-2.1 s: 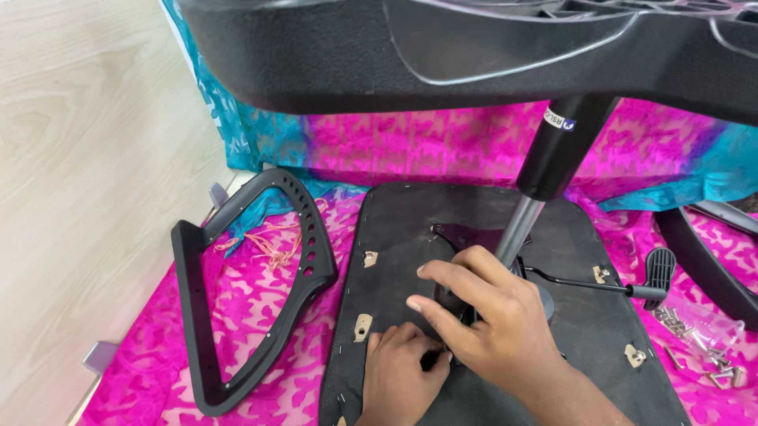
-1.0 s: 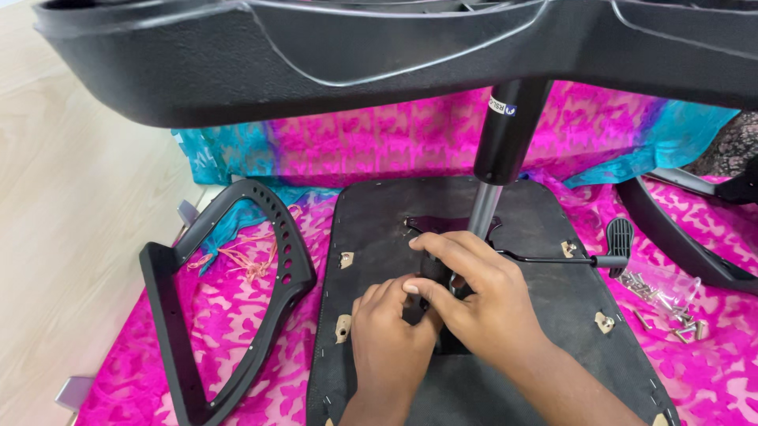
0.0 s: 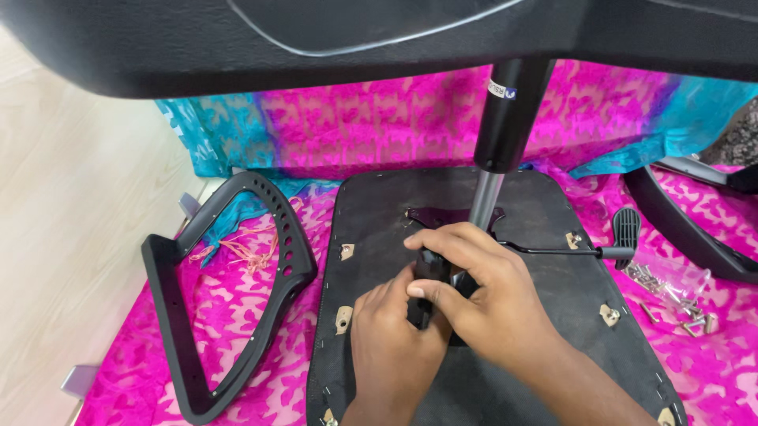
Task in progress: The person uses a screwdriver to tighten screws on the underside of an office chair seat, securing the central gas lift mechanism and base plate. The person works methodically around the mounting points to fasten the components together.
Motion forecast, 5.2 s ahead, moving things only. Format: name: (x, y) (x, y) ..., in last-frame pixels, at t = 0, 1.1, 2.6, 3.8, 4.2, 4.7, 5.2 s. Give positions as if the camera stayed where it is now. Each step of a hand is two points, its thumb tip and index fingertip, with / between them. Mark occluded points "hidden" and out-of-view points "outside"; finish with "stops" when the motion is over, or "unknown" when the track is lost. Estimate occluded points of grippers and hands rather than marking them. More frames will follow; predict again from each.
left hand: (445, 299)/(424, 269) (439, 301)/(424, 285) (450, 294)/(427, 267) (443, 301)/(431, 277) (436, 300)/(421, 270) (442, 304)/(429, 278) (440, 302)/(428, 267)
right hand: (420, 290)/(416, 243) (434, 274)/(412, 252) (420, 291)/(432, 250) (423, 292)/(420, 241) (426, 290)/(415, 243) (437, 298)/(424, 247) (422, 294)/(426, 244)

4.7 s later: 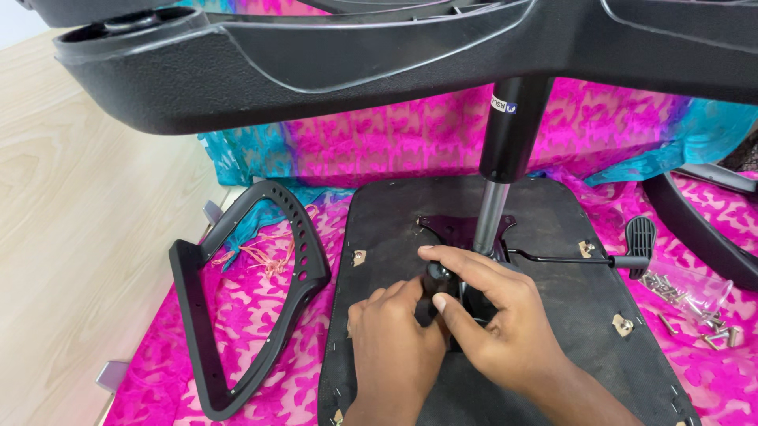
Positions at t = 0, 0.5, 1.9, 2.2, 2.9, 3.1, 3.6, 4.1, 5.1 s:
black-handled screwdriver: (432, 293) (432, 291) (430, 294) (424, 291) (422, 294) (423, 289) (429, 288) (419, 295) (423, 312)
left hand: (447, 310)/(434, 284) (445, 308)/(433, 274) (449, 306)/(424, 281) (443, 307)/(427, 288) (440, 308)/(423, 281) (439, 302)/(419, 280) (444, 301)/(425, 282) (445, 306)/(422, 297) (443, 318)/(428, 310)
right hand: (439, 304)/(427, 254) (425, 300)/(429, 252) (421, 301)/(424, 259) (424, 301)/(417, 255) (438, 295)/(419, 258) (434, 296)/(423, 256) (418, 293)/(421, 250) (409, 300)/(407, 260) (413, 318)/(402, 281)

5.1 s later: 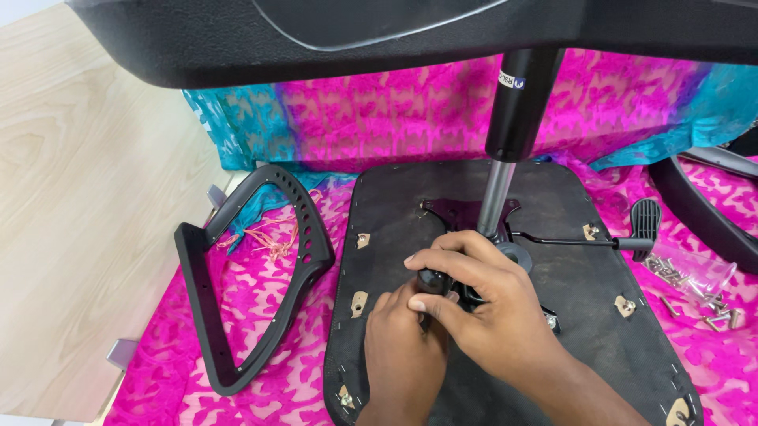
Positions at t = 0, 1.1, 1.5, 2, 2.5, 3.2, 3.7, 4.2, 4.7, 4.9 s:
black-handled screwdriver: (430, 293) (452, 265) (433, 253) (404, 318) (396, 329) (397, 329) (393, 326) (396, 315) (510, 300) (546, 300)
left hand: (450, 300)/(435, 292) (468, 298)/(455, 276) (450, 272)/(438, 248) (405, 311)/(419, 311) (396, 324)/(409, 324) (400, 325)/(413, 327) (398, 325)/(410, 328) (404, 320)/(406, 306) (516, 327)/(514, 288) (555, 331)/(557, 290)
right hand: (420, 299)/(410, 262) (441, 277)/(467, 233) (531, 274)/(524, 258) (628, 309)/(629, 297) (630, 305)/(634, 298) (620, 307)/(649, 287) (590, 243)/(621, 227) (493, 142)/(511, 121) (502, 137)/(508, 110) (506, 147)/(508, 110)

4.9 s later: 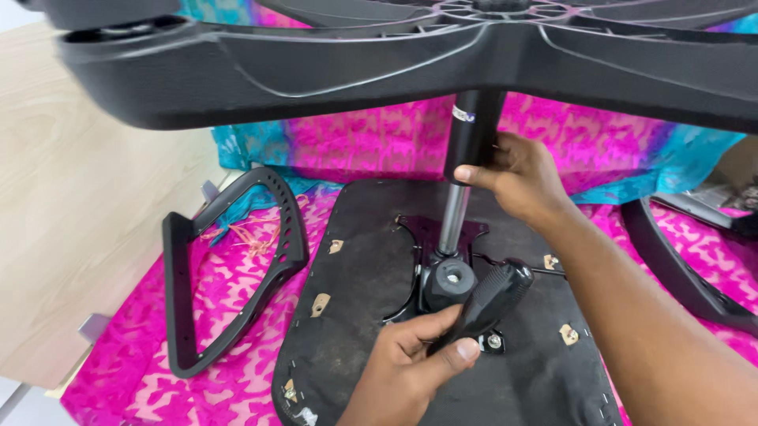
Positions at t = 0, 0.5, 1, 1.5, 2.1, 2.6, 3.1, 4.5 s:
black-handled screwdriver: (474, 317) (464, 317) (491, 287) (524, 309) (550, 327) (661, 279) (617, 282) (605, 275)
left hand: (476, 346)/(488, 309) (474, 344)/(469, 313) (497, 313)/(497, 278) (536, 336)/(529, 295) (542, 362)/(538, 323) (589, 361)/(566, 336) (577, 341)/(571, 335) (583, 344)/(572, 334)
right hand: (459, 174)/(463, 140) (435, 163)/(453, 134) (434, 166)/(443, 146) (425, 172)/(433, 141) (558, 332)/(536, 316) (664, 277)/(666, 264) (617, 288)/(623, 271) (612, 262)/(630, 223)

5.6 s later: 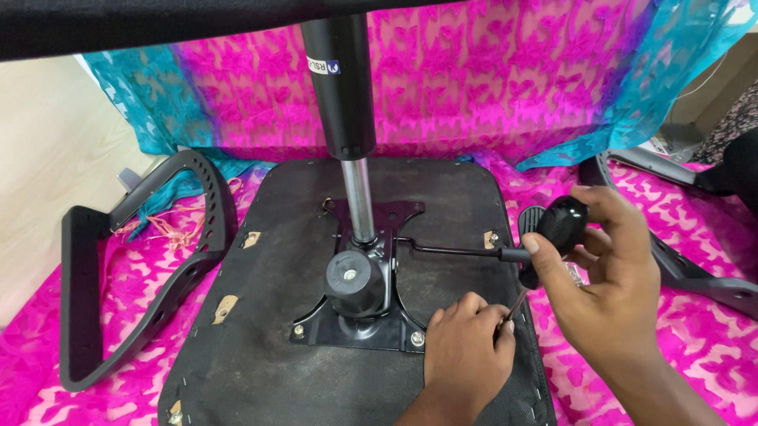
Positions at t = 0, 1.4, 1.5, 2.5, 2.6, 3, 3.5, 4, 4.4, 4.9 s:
black-handled screwdriver: (542, 254) (548, 250) (547, 249) (542, 253) (542, 251) (560, 263) (547, 252) (531, 266) (544, 261) (551, 270)
left hand: (510, 325)/(506, 318) (506, 318)/(505, 311) (505, 319)/(504, 309) (523, 332)/(495, 286) (550, 320)/(513, 264) (561, 299)/(548, 266) (551, 278)/(528, 272) (542, 288)/(517, 282) (542, 282)/(528, 273) (573, 290)/(531, 251)
right hand: (533, 242)/(575, 192) (552, 245)/(577, 186) (549, 248)/(573, 192) (550, 240)/(568, 194) (539, 240)/(564, 197) (552, 261)/(559, 199) (540, 247)/(551, 193) (545, 259)/(530, 218) (541, 260)/(548, 212) (536, 263)/(556, 212)

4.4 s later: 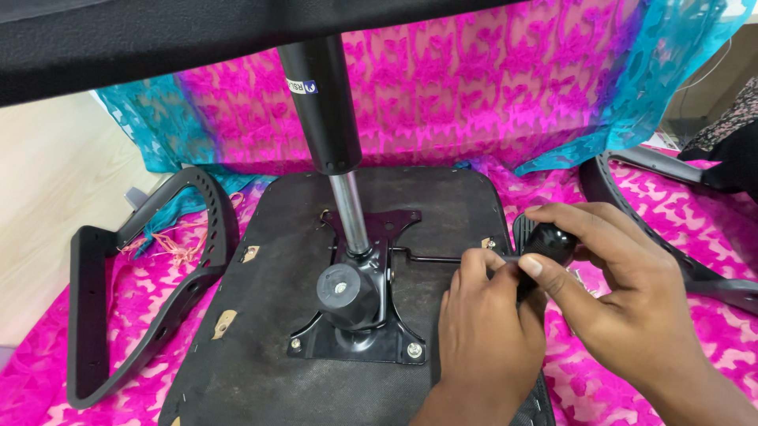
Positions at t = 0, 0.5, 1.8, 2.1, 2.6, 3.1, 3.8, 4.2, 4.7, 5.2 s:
black-handled screwdriver: (537, 265) (543, 274) (534, 261) (534, 261) (513, 261) (485, 317) (465, 324) (465, 321) stops
left hand: (537, 287)/(523, 278) (567, 294)/(523, 255) (551, 283)/(527, 228) (548, 287)/(525, 241) (543, 276)/(525, 249) (492, 305)/(502, 321) (457, 299)/(473, 313) (461, 301)/(474, 316) (468, 303)/(477, 314) (467, 302)/(479, 313)
right hand: (532, 264)/(536, 215) (527, 268)/(544, 215) (558, 247)/(552, 201) (548, 262)/(538, 209) (578, 291)/(564, 232) (613, 358)/(606, 354) (633, 329)/(643, 310) (617, 319)/(616, 310) (617, 316)/(621, 306) (663, 331)/(666, 331)

